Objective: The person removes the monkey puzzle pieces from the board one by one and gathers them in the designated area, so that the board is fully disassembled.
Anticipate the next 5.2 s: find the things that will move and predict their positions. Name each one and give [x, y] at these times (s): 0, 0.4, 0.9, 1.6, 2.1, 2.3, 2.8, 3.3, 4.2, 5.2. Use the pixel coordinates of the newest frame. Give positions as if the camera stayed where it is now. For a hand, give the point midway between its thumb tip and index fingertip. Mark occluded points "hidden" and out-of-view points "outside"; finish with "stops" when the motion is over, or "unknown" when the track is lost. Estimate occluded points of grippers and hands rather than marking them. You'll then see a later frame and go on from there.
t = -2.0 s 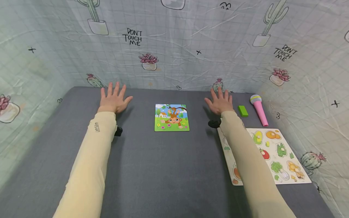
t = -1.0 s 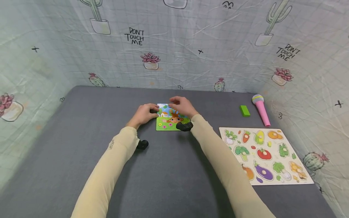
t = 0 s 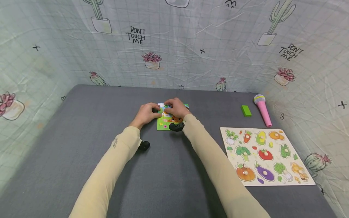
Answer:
jigsaw piece with sky and green leaves: [164, 108] [165, 107] [165, 107] [176, 100] [195, 95] [197, 98] [196, 100] stops
right hand: [163, 107] [162, 107] [162, 106] [174, 99] [195, 95] [198, 97] [196, 99] [195, 101] [194, 100] [171, 107]

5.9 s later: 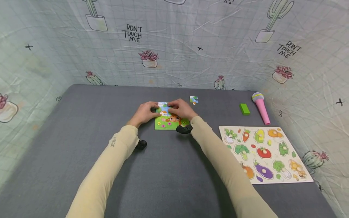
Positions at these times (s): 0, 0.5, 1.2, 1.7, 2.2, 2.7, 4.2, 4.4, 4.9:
jigsaw piece with orange monkey body: [170, 107] [170, 107] [170, 107] [170, 107] [170, 107] [172, 107] [205, 100] stops
right hand: [166, 108] [165, 109] [165, 108] [170, 106] [170, 109] [169, 108] [207, 98] stops

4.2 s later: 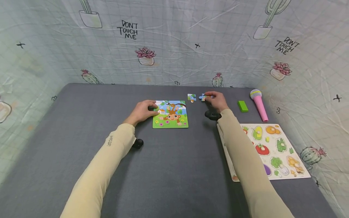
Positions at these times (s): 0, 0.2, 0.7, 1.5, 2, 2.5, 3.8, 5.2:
right hand: [205, 96] [205, 97] [204, 96] [203, 98] [203, 98] [190, 97] [175, 109] [174, 109]

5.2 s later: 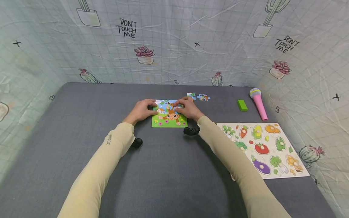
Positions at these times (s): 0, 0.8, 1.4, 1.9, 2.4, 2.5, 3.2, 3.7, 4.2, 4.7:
jigsaw piece with sky and dark branch: [178, 105] [178, 104] [178, 103] [178, 103] [186, 96] [190, 95] [219, 95] [217, 97] stops
right hand: [173, 108] [175, 106] [175, 105] [176, 104] [187, 96] [190, 94] [220, 94] [219, 97] stops

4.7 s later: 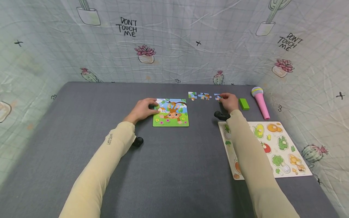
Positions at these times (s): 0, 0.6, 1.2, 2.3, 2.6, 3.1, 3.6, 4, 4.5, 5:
right hand: [220, 97] [193, 93] [164, 106] [163, 107] [162, 108] [160, 109] stops

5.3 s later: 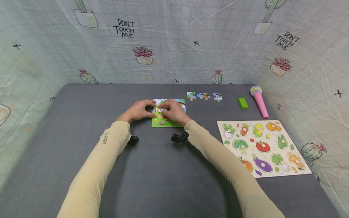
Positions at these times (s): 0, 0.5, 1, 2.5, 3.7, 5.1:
jigsaw piece with little house: [160, 111] [164, 110] [181, 103] [193, 104] stops
right hand: [159, 110] [162, 106] [180, 100] [193, 103] [189, 101] [168, 109]

